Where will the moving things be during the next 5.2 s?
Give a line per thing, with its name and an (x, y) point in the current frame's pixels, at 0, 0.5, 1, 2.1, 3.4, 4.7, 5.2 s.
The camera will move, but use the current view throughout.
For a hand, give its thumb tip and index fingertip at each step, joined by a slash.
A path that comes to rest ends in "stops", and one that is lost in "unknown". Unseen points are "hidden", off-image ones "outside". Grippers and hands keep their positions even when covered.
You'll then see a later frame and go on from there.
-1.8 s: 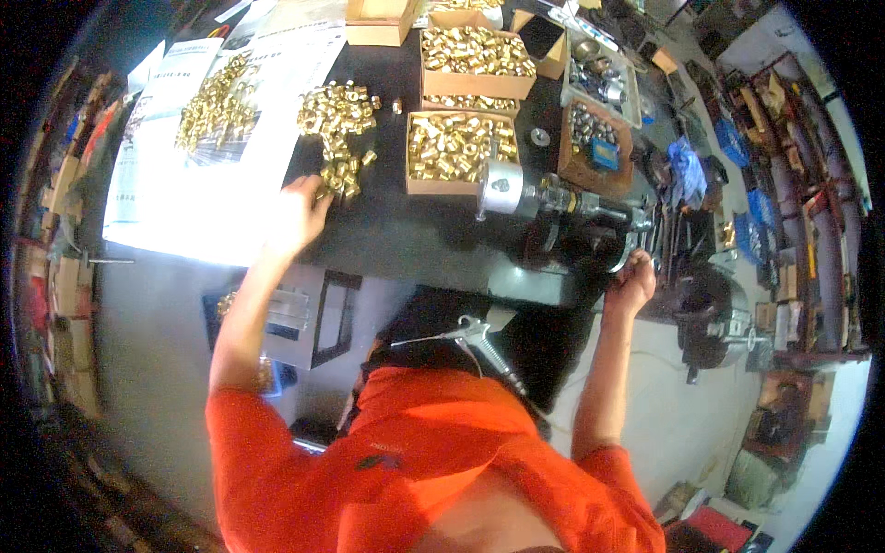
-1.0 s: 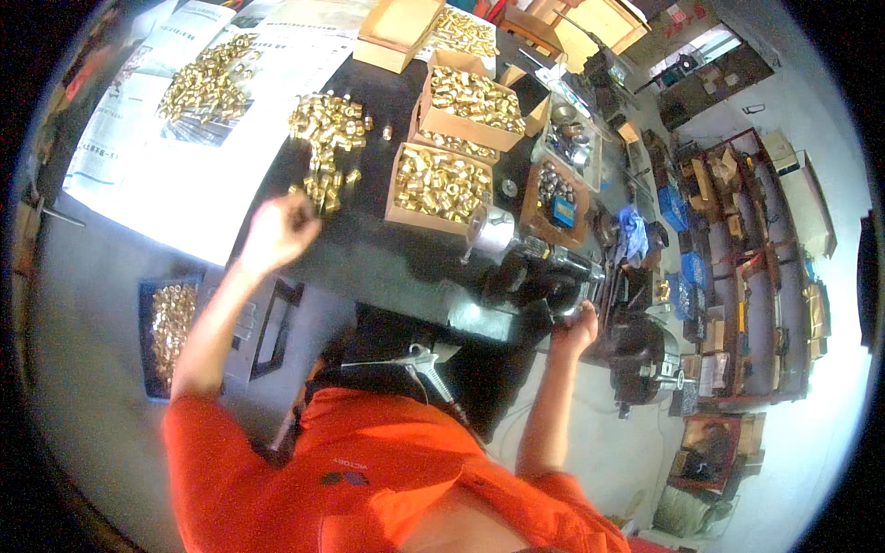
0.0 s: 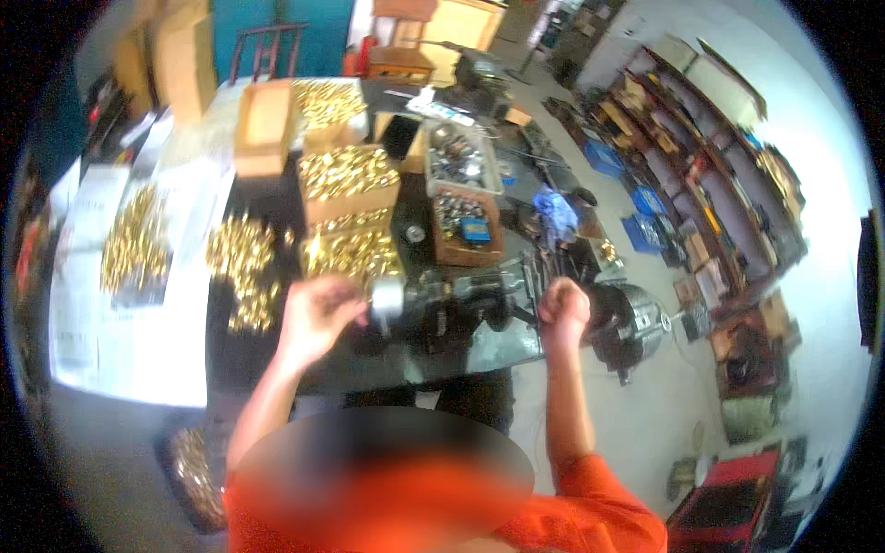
metal hand crank: (548, 299) (508, 282) (513, 313) (531, 265) (527, 314) (548, 305) (536, 259)
small brass fitting: (364, 300) (353, 301) (349, 301) (313, 288) hidden hidden hidden
small brass fitting: (289, 238) (289, 238) (289, 238) (289, 238) hidden (372, 295) (371, 296)
left hand: (364, 307)/(365, 296) (359, 305)/(355, 291) (353, 297)/(354, 299) (320, 291)/(311, 285) (300, 242)/(293, 236) (376, 303)/(380, 289) (375, 303)/(377, 290)
right hand: (567, 283)/(555, 293) (515, 275)/(509, 276) (522, 303)/(514, 305) (552, 235)/(541, 235) (539, 303)/(530, 304) (567, 294)/(559, 297) (534, 234)/(527, 238)

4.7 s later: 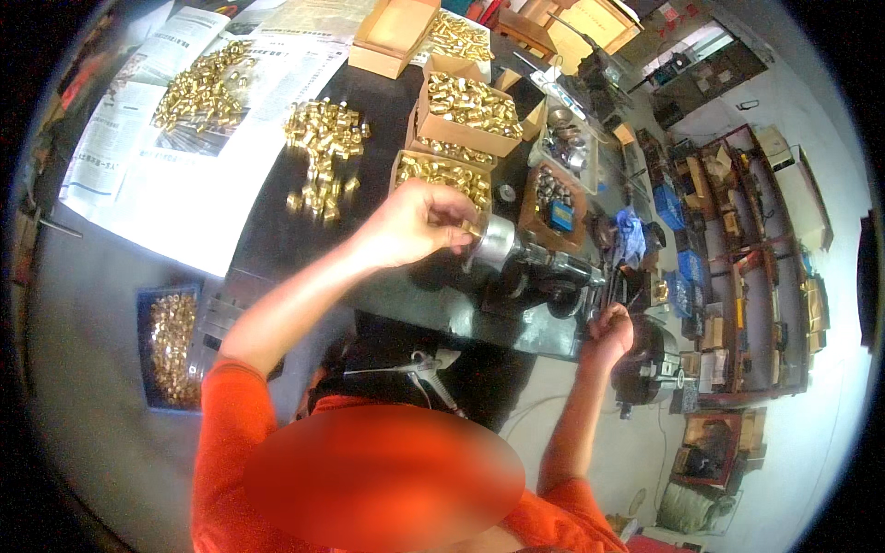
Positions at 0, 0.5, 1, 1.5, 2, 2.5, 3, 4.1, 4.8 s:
metal hand crank: (600, 312) (600, 266) (609, 307) (601, 264) (577, 310) (596, 269) (575, 310) (570, 304) (554, 310)
left hand: (468, 240)/(476, 228) (469, 240)/(475, 227) (471, 237)/(473, 230) (462, 235)/(464, 224) (467, 237)/(468, 231) (463, 227)/(462, 226) (454, 221)/(453, 219) (295, 216)/(289, 206) (339, 215)/(335, 199)
right hand: (621, 310)/(613, 310) (608, 243)/(601, 243) (641, 293)/(630, 294) (619, 239)/(608, 237) (590, 301)/(583, 302) (617, 246)/(610, 242) (594, 301)/(586, 302) (582, 295)/(578, 286) (578, 304)/(571, 299)

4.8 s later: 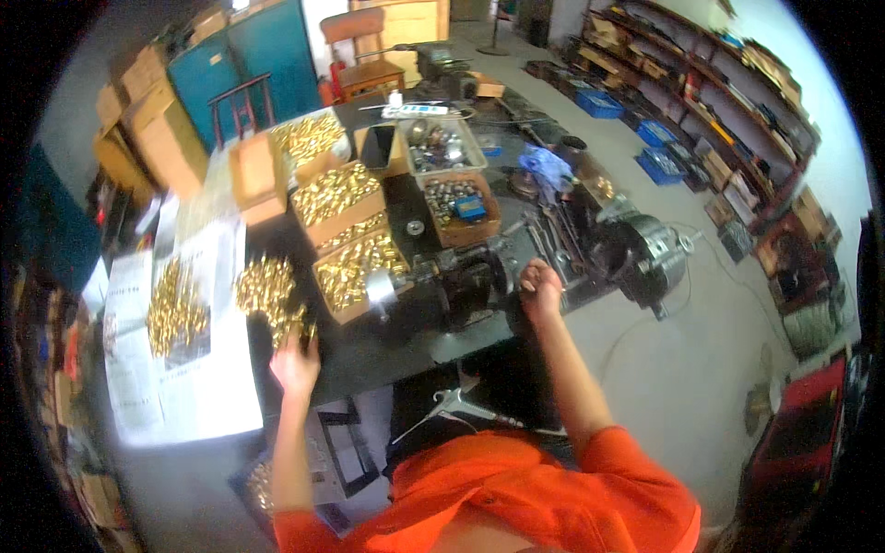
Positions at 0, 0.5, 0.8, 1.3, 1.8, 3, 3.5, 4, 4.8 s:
metal hand crank: (526, 281) (532, 281) (535, 281) (541, 277) (546, 271) (527, 224) (519, 228) (546, 253) (541, 277)
small brass fitting: hidden hidden hidden (359, 307) (377, 292) stops
left hand: (310, 337)/(299, 329) (312, 338)/(303, 335) (306, 345)/(297, 341) (354, 311)/(355, 305) (371, 294)/(371, 287) (369, 293)/(371, 291) (372, 295)/(370, 287) (374, 303)/(373, 288) (366, 291)/(371, 297)
right hand: (541, 260)/(532, 261) (547, 265)/(542, 261) (551, 260)/(542, 259) (553, 263)/(546, 264) (562, 253)/(556, 259) (538, 187)/(530, 195) (513, 199)/(507, 206) (565, 216)/(559, 230) (558, 253)/(551, 264)

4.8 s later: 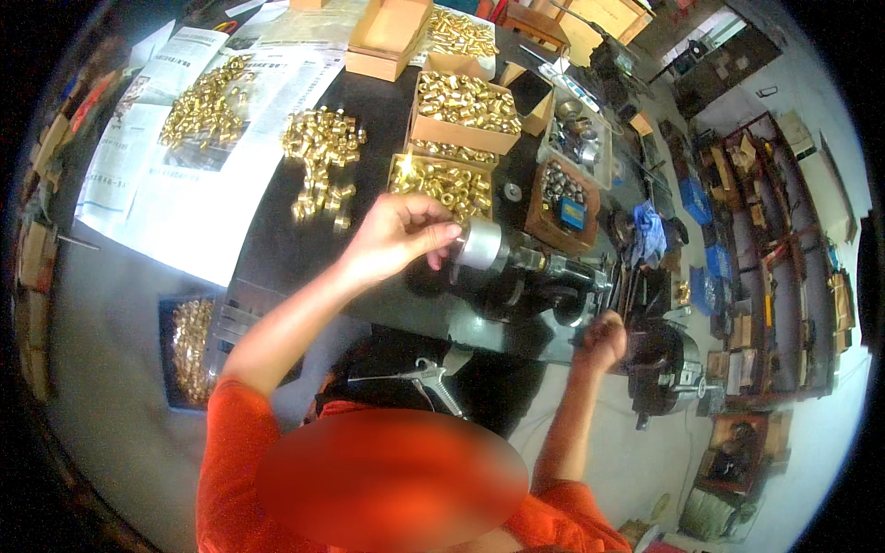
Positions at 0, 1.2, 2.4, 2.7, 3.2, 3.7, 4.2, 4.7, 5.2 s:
metal hand crank: (589, 325) (586, 312) (595, 327) (590, 321) (613, 320) (588, 296) (610, 266) (597, 305) (604, 333)
small brass fitting: (342, 221) hidden (458, 239) (457, 235) (456, 240) (454, 236) (463, 235) (464, 234) hidden
left hand: (455, 230)/(452, 237) (355, 234)/(344, 221) (453, 235)/(460, 239) (455, 230)/(455, 238) (452, 243)/(464, 230) (453, 240)/(459, 229) (460, 227)/(451, 242) (461, 224)/(447, 247) (343, 210)/(335, 197)
right hand: (618, 318)/(606, 322) (599, 304)/(593, 296) (620, 321)/(610, 323) (613, 313)/(603, 312) (648, 307)/(634, 315) (598, 271)/(590, 263) (633, 241)/(623, 239) (607, 291)/(601, 288) (638, 330)/(625, 333)

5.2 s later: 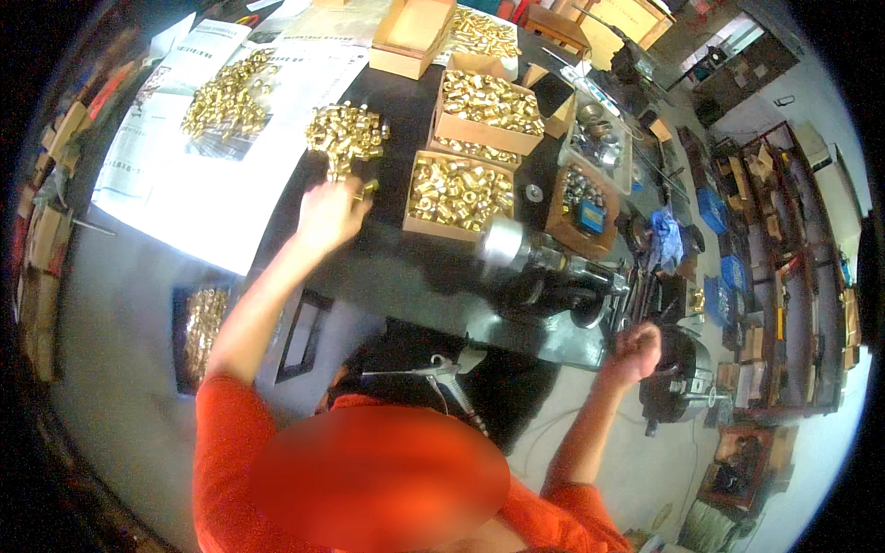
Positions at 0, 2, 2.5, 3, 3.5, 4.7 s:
metal hand crank: (618, 336) (626, 279) (601, 316) (633, 314) (623, 272) (602, 313)
small brass fitting: hidden (486, 232) (480, 233) (472, 230) (465, 205) hidden
left hand: (364, 205)/(357, 191) (476, 240)/(485, 224) (475, 240)/(481, 231) (464, 231)/(466, 224) (461, 205)/(459, 199) (343, 206)/(331, 204)
right hand: (652, 334)/(639, 336) (637, 254)/(631, 252) (620, 306)/(611, 307) (675, 308)/(660, 308) (648, 244)/(636, 243) (615, 307)/(609, 308)

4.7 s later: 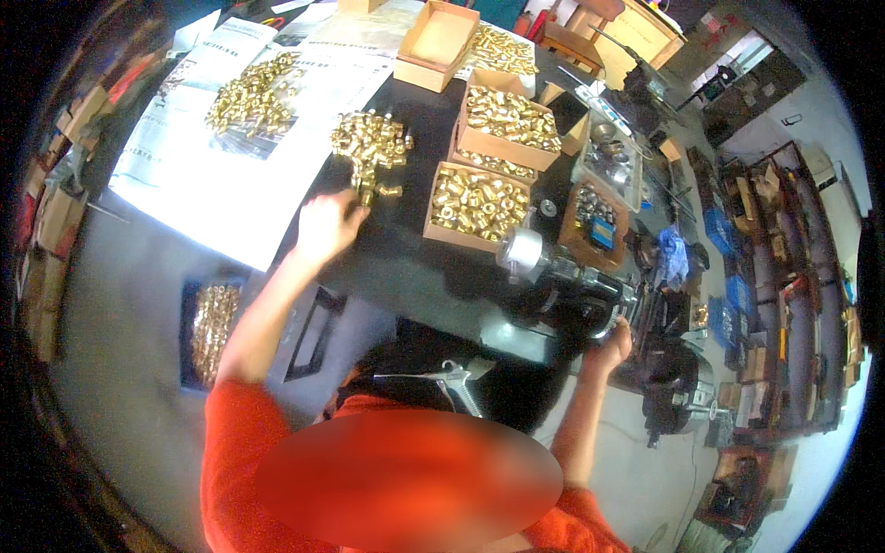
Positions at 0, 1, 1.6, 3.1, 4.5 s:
metal hand crank: (608, 325) (601, 334) (613, 344) (610, 344) (602, 334)
small brass fitting: hidden (415, 254) (506, 244) (486, 242) hidden
left hand: (364, 212)/(352, 209) (415, 252)/(410, 252) (494, 246)/(499, 238) (485, 233)/(482, 236) (434, 286)/(438, 272)
right hand: (621, 320)/(615, 320) (619, 324)/(612, 321) (638, 337)/(630, 337) (640, 335)/(628, 337) (618, 327)/(614, 320)

